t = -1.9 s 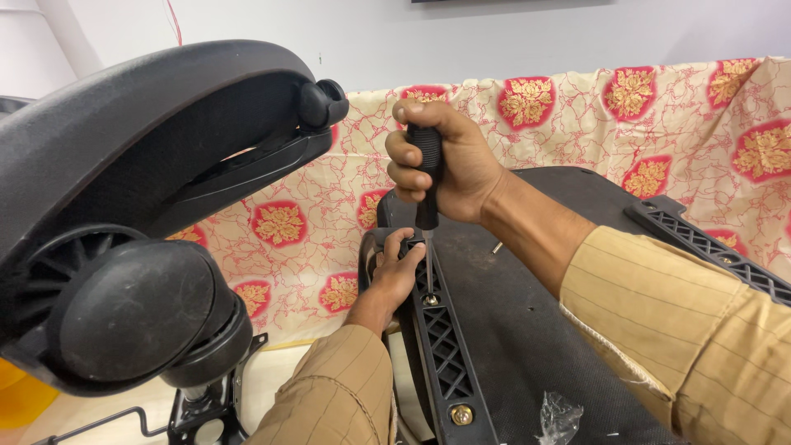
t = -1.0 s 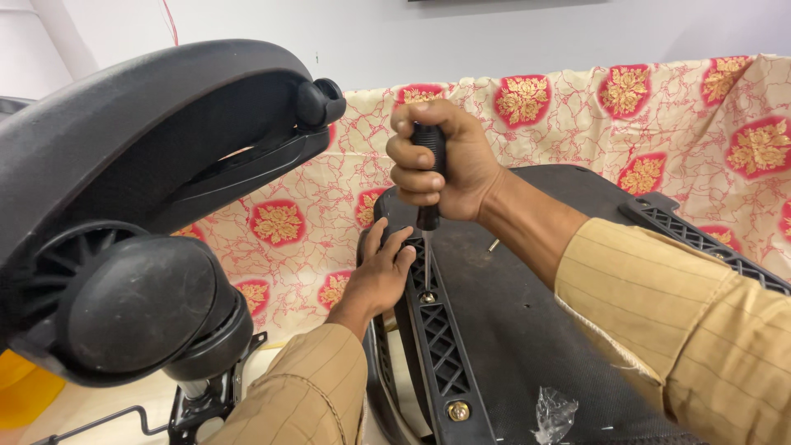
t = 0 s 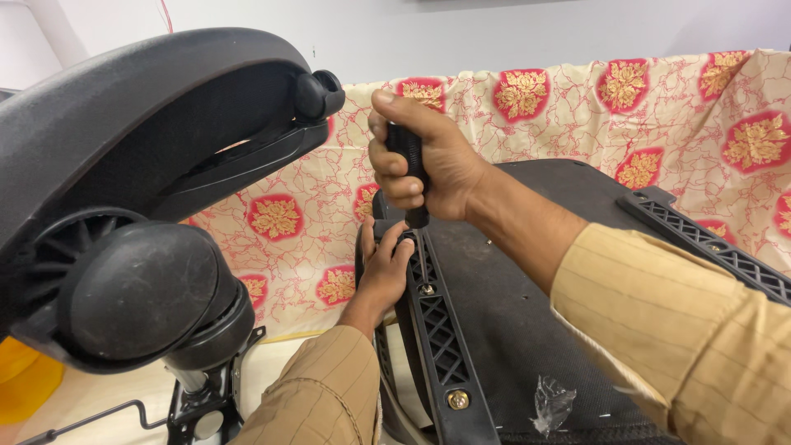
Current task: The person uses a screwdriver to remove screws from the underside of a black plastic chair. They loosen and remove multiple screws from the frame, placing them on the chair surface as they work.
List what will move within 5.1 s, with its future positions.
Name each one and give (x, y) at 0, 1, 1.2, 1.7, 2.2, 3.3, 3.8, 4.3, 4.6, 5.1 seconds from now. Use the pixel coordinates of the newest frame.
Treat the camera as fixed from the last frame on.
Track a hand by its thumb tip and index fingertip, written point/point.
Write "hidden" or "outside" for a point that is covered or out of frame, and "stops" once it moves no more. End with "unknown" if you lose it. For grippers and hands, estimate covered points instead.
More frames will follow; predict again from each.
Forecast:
black-handled screwdriver: (414, 200) (436, 203) (428, 196) (427, 197) (426, 197) (425, 204) (438, 194) (426, 207) (414, 200) (413, 201)
right hand: (386, 93)/(388, 137) (442, 62)/(421, 97) (410, 80)/(415, 120) (398, 95)/(402, 120) (406, 74)/(408, 116) (395, 99)/(399, 131) (463, 78)/(435, 101) (418, 111)/(411, 131) (395, 94)/(384, 124) (389, 96)/(392, 158)

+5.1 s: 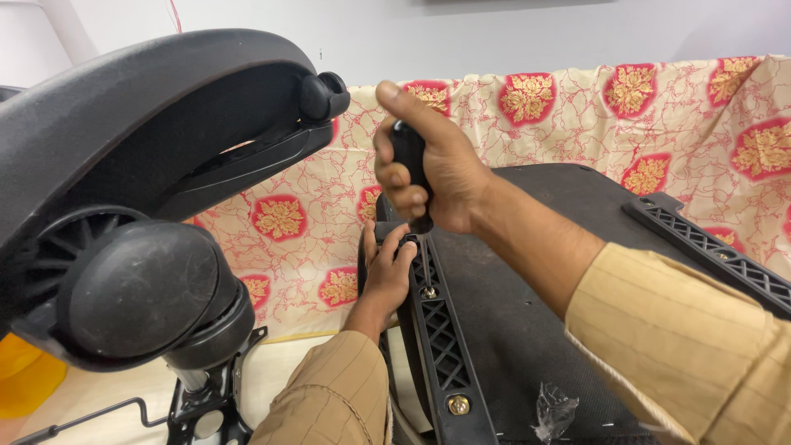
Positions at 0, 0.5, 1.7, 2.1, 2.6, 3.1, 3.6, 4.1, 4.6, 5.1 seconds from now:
black-handled screwdriver: (418, 203) (410, 197) (437, 200) (439, 204) (441, 196) (529, 267) (434, 273) (426, 275) (438, 267) (440, 253)
left hand: (409, 245)/(407, 228) (410, 243)/(412, 228) (407, 242)/(410, 227) (408, 245)/(408, 229) (405, 246)/(407, 229) (409, 246)/(372, 232) (423, 269)/(422, 286) stops
right hand: (395, 98)/(398, 160) (392, 95)/(380, 132) (414, 80)/(423, 112) (440, 115)/(447, 139) (438, 100)/(442, 119) (421, 304)/(431, 283) (425, 294)/(445, 283) (427, 298)/(432, 289) (422, 299)/(436, 282) (439, 277)/(438, 271)

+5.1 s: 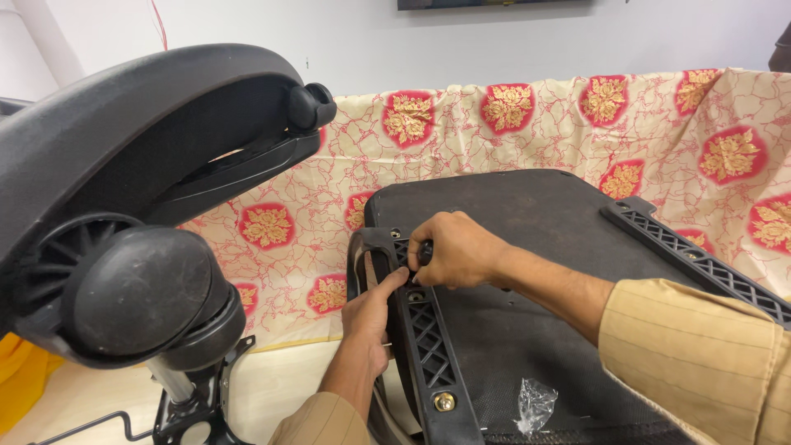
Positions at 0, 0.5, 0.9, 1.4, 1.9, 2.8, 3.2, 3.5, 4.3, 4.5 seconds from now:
black-handled screwdriver: (428, 253) (525, 234) (526, 241) (605, 230) (613, 187) (633, 180) (632, 180) (636, 181) (651, 180) (651, 179)
brass screw: hidden (503, 251) (501, 254) (468, 260) stops
brass screw: (695, 257) (695, 257) (695, 257) (695, 257) (695, 257) (695, 257) (726, 253) (754, 251) (777, 249) (780, 244)
black chair seat with armrests: (539, 300) (539, 300) (539, 300) (530, 297) (470, 300) (432, 303) stops
left hand: (407, 270)/(406, 286) (407, 270)/(401, 286) (400, 271)/(373, 278) (377, 272)/(372, 258) (492, 253)/(486, 242) (602, 261)/(603, 255) (601, 261)/(602, 255) (595, 257)/(589, 242) (583, 263)/(581, 227) (581, 261)/(582, 229)
right hand: (426, 277)/(426, 271) (511, 264)/(510, 250) (508, 262)/(504, 238) (541, 149)/(552, 171) (603, 77)/(598, 104) (633, 87)/(628, 107) (635, 79)/(626, 103) (647, 73)/(629, 101) (647, 94)/(645, 115) (645, 94)/(641, 118)

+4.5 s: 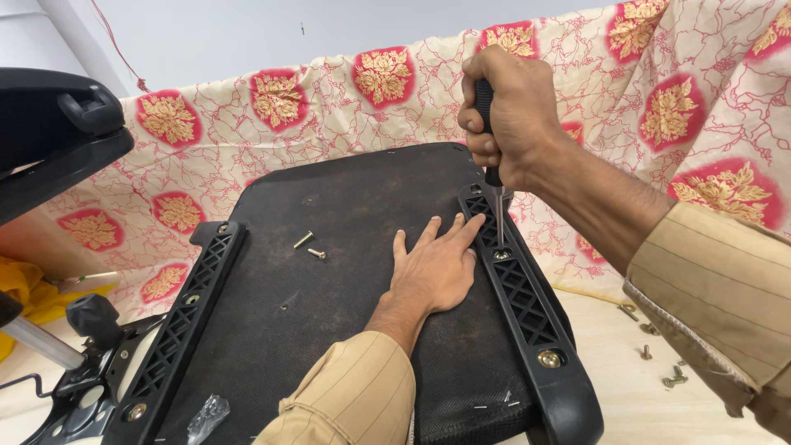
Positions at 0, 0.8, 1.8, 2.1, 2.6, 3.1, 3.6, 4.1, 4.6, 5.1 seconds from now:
black-handled screwdriver: (493, 166) (508, 156) (513, 164) (529, 161) (510, 167) (525, 164) (515, 167) (511, 173) (511, 174) (505, 171)
brass screw: (502, 255) (516, 249) (543, 253) (546, 250) (543, 254) (552, 257) (556, 259) (545, 256) stops
left hand: (469, 253)/(479, 217) (468, 252)/(476, 213) (538, 290)/(489, 221) (541, 286)/(491, 220) (539, 288)/(491, 228) (541, 286)/(493, 227) (542, 283)/(494, 228) (543, 279)/(493, 226) stops
right hand: (470, 67)/(473, 95) (502, 46)/(491, 86) (480, 67)/(493, 86) (521, 52)/(522, 87) (493, 56)/(480, 75) (508, 46)/(514, 88) (498, 50)/(488, 100) (477, 64)/(487, 93) (478, 82)/(494, 106) (478, 70)/(465, 106)

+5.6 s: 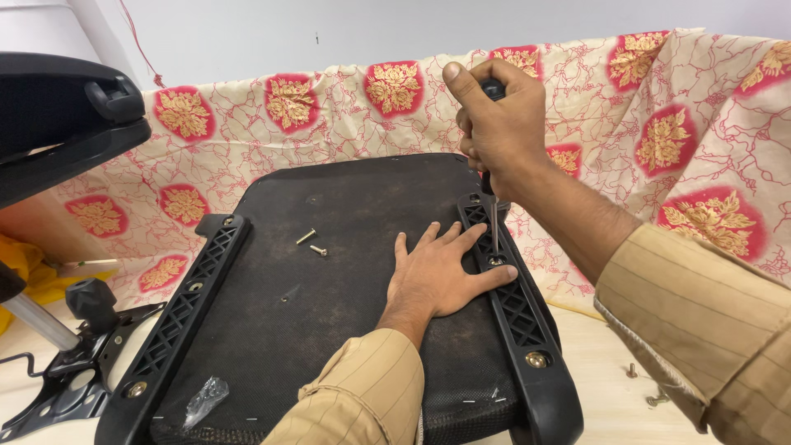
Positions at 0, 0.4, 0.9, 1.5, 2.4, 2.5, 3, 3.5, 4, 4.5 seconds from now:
black-handled screwdriver: (489, 174) (501, 175) (505, 172) (499, 170) (513, 173) (515, 174) (501, 175) (508, 169) (503, 167) (493, 168)
left hand: (517, 277)/(480, 228) (516, 277)/(481, 226) (520, 281)/(480, 226) (523, 300)/(481, 227) (525, 298)/(483, 225) stops
right hand: (451, 74)/(462, 102) (500, 60)/(499, 104) (508, 54)/(491, 76) (491, 50)/(491, 92) (506, 60)/(514, 79) (509, 47)/(516, 76) (510, 40)/(512, 98) (514, 45)/(491, 69) (486, 49)/(490, 90) (481, 58)/(473, 88)

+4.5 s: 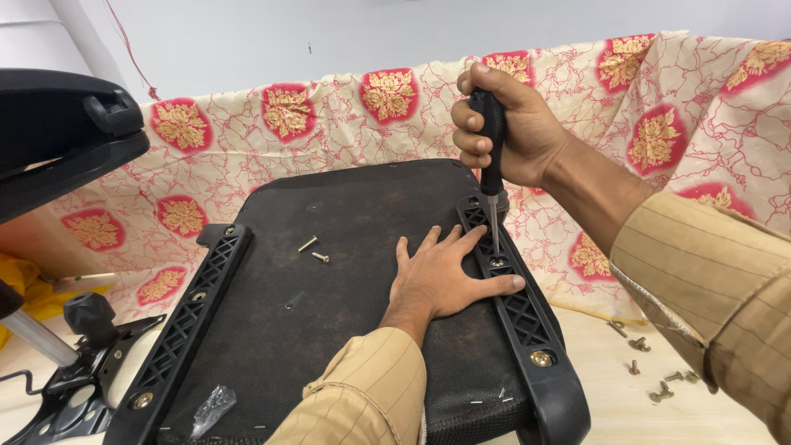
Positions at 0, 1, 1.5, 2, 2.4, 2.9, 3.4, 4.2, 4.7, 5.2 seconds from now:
left hand: (524, 294)/(482, 230) (520, 283)/(482, 230) stops
right hand: (476, 66)/(469, 94) (495, 60)/(485, 102) (495, 65)/(482, 83) (487, 62)/(492, 95) (501, 67)/(491, 97) (496, 59)/(482, 81) (488, 62)/(493, 100) (490, 51)/(487, 85) (492, 62)/(487, 85) (480, 66)/(470, 84)

